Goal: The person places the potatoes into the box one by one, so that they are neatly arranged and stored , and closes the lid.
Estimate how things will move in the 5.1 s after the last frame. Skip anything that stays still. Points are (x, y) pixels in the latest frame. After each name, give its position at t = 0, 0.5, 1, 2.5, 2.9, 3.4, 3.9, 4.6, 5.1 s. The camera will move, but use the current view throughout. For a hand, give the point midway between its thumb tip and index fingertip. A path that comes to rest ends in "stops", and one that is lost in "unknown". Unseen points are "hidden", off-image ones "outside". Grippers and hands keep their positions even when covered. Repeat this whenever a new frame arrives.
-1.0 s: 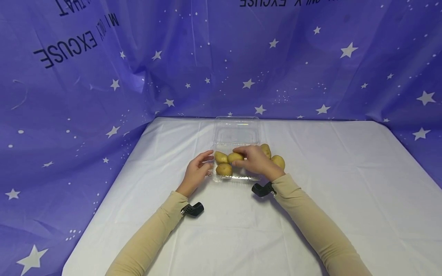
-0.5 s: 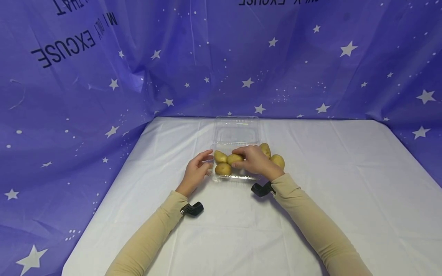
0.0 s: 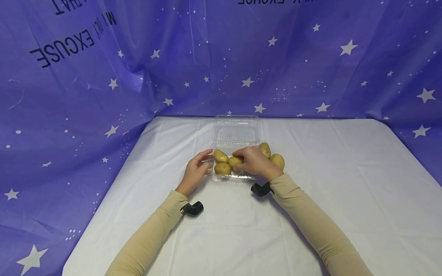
round yellow potato: (278, 161) (278, 161) hidden (276, 162) (276, 162) (277, 162) (277, 162) (278, 159) (272, 153)
right hand: (232, 163) (233, 161) (250, 147) (277, 158) (276, 161) (275, 162) (274, 163) (276, 158) (269, 152)

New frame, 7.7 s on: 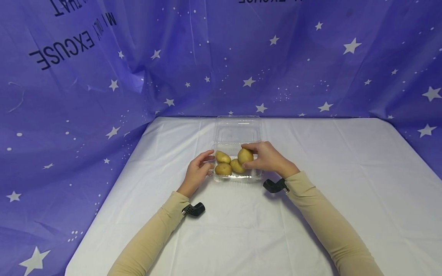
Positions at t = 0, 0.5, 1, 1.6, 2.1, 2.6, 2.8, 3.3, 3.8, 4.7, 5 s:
right hand: (242, 157) (243, 155) (243, 155) (255, 144) (270, 139) (269, 142) (268, 145) (265, 150) (264, 151) (267, 149) (270, 146)

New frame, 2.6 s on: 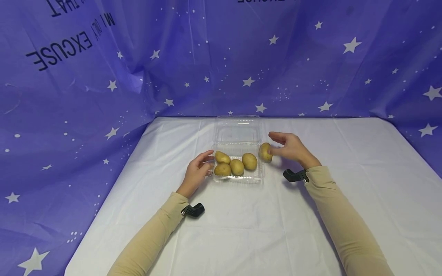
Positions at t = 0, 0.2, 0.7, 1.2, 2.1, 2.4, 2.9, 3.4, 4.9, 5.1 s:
oblong yellow potato: (265, 153) (266, 152) (266, 152) (266, 152) (268, 151) (271, 147) (270, 143) (259, 149) (242, 161) (242, 162)
right hand: (268, 142) (268, 145) (264, 150) (264, 151) (267, 149) (270, 146) (269, 142) (257, 148) (239, 162) (239, 162)

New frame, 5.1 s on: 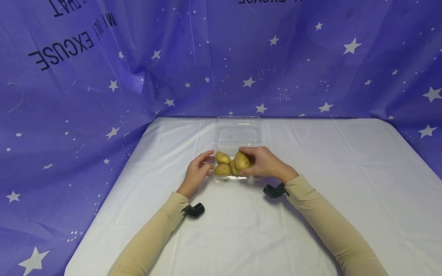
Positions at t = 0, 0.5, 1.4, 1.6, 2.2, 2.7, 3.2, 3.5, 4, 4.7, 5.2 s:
oblong yellow potato: (242, 162) (243, 162) (249, 167) stops
left hand: (210, 159) (211, 160) (210, 159) (210, 159) (211, 159) (209, 156) (210, 142) (211, 139) (213, 139) (208, 130) (203, 129)
right hand: (239, 162) (239, 162) (243, 155) (244, 154) (251, 146) (264, 136) (263, 138) (262, 140) (260, 139) (266, 130) (267, 129)

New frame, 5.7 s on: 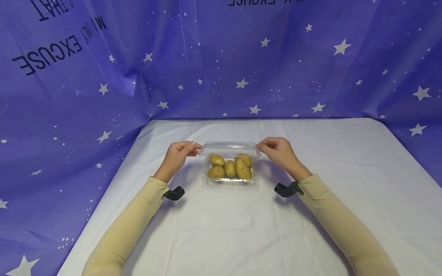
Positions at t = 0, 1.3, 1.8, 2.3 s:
left hand: (196, 146) (200, 170) (201, 173) (202, 174)
right hand: (258, 147) (259, 167) (258, 169) (256, 170)

